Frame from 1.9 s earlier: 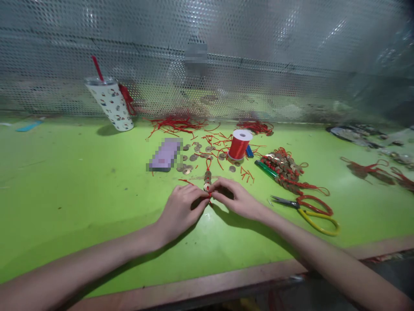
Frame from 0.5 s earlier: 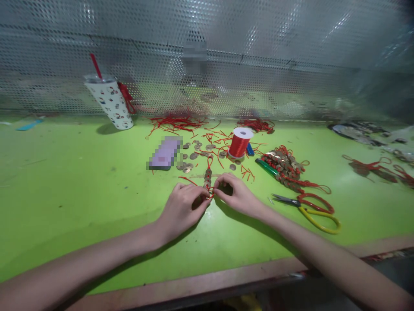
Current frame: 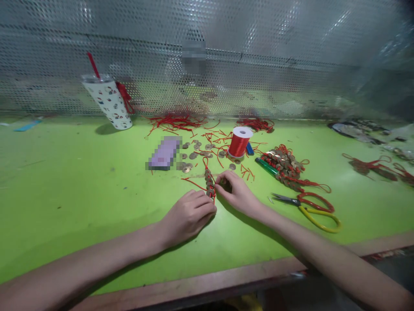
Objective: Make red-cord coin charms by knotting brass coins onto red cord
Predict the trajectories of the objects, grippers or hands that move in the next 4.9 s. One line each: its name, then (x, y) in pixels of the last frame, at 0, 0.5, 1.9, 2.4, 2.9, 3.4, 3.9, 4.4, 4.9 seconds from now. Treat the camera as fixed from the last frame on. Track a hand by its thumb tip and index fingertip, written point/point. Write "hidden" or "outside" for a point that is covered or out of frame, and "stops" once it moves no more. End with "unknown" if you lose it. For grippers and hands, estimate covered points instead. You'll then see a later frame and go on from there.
left hand: (215, 211)/(216, 216) (213, 203)/(218, 198) (203, 201)/(202, 202) (204, 194)/(202, 198) (205, 195)/(204, 198) (204, 196)/(204, 200) (207, 204)/(203, 207) (210, 203)/(208, 194) (210, 200)/(204, 201)
right hand: (217, 185)/(218, 186) (216, 186)/(217, 186) (209, 204)/(210, 209) (207, 205)/(211, 205) (205, 208)/(209, 206) (207, 208)/(212, 203) (209, 200)/(211, 203) (213, 201)/(209, 200) (211, 201)/(207, 202)

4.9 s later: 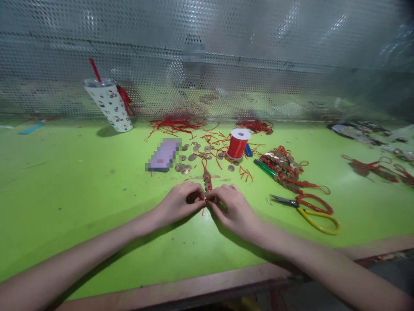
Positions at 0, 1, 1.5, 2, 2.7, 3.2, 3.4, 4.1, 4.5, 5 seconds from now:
left hand: (209, 202)/(203, 202) (208, 196)/(205, 199) (205, 189)/(202, 192) (205, 184)/(202, 186) (206, 192)/(206, 194) (210, 174)/(207, 195) (215, 181)/(204, 195) (212, 179)/(206, 191) (214, 183)/(209, 192) (216, 189)/(212, 195)
right hand: (210, 202)/(206, 203) (210, 203)/(208, 204) (209, 211)/(204, 210) (206, 219)/(203, 222) (211, 184)/(214, 188) (211, 189)/(209, 186) (209, 190)/(208, 189) (220, 200)/(218, 206) (223, 195)/(223, 197) (232, 194)/(228, 198)

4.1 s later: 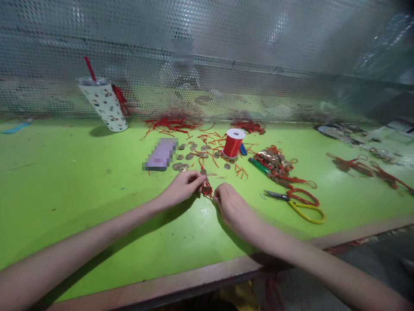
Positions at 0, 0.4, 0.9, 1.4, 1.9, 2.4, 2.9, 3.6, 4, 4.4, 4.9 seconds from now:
left hand: (209, 177)/(204, 189) (211, 181)/(206, 189) (213, 186)/(210, 192) (210, 177)/(207, 183) (213, 184)/(215, 188) (210, 191)/(214, 191) (208, 181)/(210, 184) (200, 178)/(199, 181) (211, 182)/(207, 190) (214, 190)/(211, 191) (213, 200)/(216, 198)
right hand: (217, 197)/(215, 202) (220, 192)/(220, 194) (228, 191)/(225, 195) (223, 192)/(226, 197) (210, 188)/(214, 197) (209, 191)/(212, 197) (209, 186)/(212, 195) (211, 187)/(215, 195) (209, 186)/(211, 193) stops

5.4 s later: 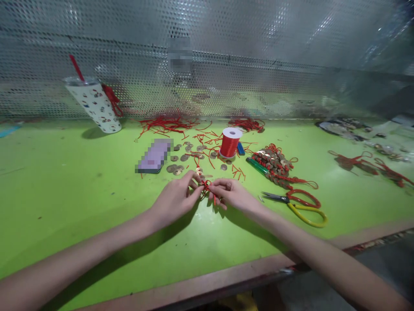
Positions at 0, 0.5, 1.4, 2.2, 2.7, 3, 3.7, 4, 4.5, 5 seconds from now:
left hand: (204, 187)/(202, 186) (210, 190)/(206, 184) (207, 189)/(208, 192) (207, 193)/(205, 195) (205, 194)/(208, 193) (207, 195)/(209, 195) (206, 194)/(207, 194) (206, 194)/(207, 193) (205, 194)/(208, 193) (205, 195)/(206, 196)
right hand: (207, 186)/(207, 194) (205, 187)/(206, 193) (203, 190)/(205, 197) (207, 190)/(208, 194) (211, 183)/(212, 193) (209, 185)/(210, 192) (209, 194)/(211, 194) (211, 190)/(212, 191) (209, 194)/(205, 186) (207, 193)/(206, 185)

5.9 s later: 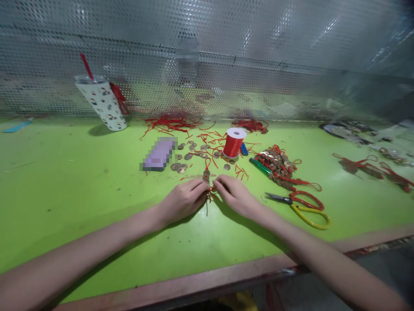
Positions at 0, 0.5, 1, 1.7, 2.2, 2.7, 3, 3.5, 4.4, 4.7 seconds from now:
left hand: (207, 193)/(210, 193) (207, 194)/(208, 195) (208, 192)/(211, 191) (211, 194)/(213, 195) (213, 199)/(216, 199) (218, 189)/(223, 197) (216, 187)/(218, 192) (214, 182)/(214, 192) (216, 185)/(216, 191) (213, 182)/(213, 189)
right hand: (213, 183)/(217, 192) (207, 193)/(211, 208) (204, 193)/(207, 206) (209, 182)/(208, 194) (207, 184)/(214, 197) (211, 178)/(212, 192) (208, 183)/(211, 198) (206, 189)/(206, 206) (202, 193)/(199, 209) (202, 194)/(195, 205)

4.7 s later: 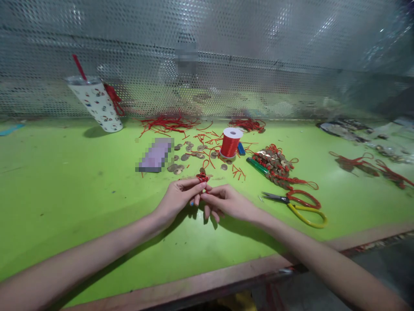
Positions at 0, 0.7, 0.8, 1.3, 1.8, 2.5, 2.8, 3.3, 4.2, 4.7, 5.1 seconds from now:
red-cord brass coin charm: (202, 177) (211, 193) (211, 191) (208, 187) (207, 186) (203, 189) (199, 186) (197, 184) (199, 189) (202, 188) (205, 192)
left hand: (210, 183)/(210, 189) (213, 201)/(216, 205) (210, 199)/(214, 200) (204, 190)/(203, 196) (202, 185)/(199, 196) (198, 186)/(199, 196) (193, 182)/(193, 192) (192, 180)/(189, 193) (197, 186)/(198, 196) (195, 184)/(195, 197) (199, 192)/(197, 202)
right hand: (199, 195)/(192, 206) (210, 189)/(212, 198) (211, 184)/(215, 197) (211, 181)/(214, 192) (208, 180)/(211, 189) (209, 191)/(206, 192) (206, 190)/(208, 187) (198, 191)/(198, 185) (200, 198)/(193, 190) (202, 191)/(199, 196) (203, 196)/(206, 200)

